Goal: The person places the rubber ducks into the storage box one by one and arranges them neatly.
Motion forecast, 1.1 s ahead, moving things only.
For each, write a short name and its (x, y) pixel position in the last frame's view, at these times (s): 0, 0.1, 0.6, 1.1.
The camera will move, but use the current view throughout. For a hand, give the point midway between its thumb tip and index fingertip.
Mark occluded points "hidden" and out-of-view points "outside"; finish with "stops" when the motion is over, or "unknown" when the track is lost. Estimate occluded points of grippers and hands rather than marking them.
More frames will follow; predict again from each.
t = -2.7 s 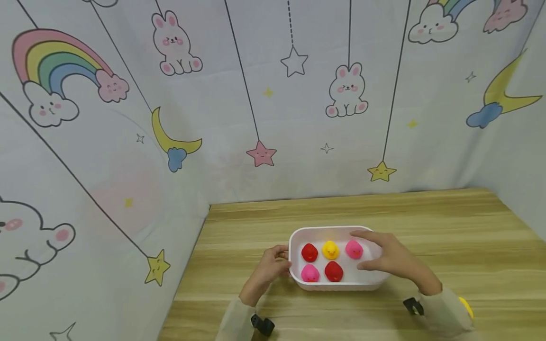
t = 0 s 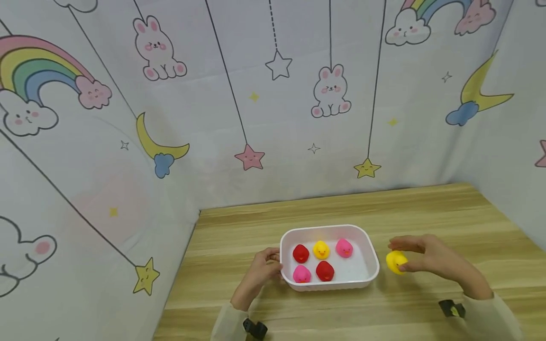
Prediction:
yellow rubber duck: (397, 262) (391, 259) (361, 256) (349, 267)
right hand: (386, 252) (380, 249) (350, 250) (335, 262)

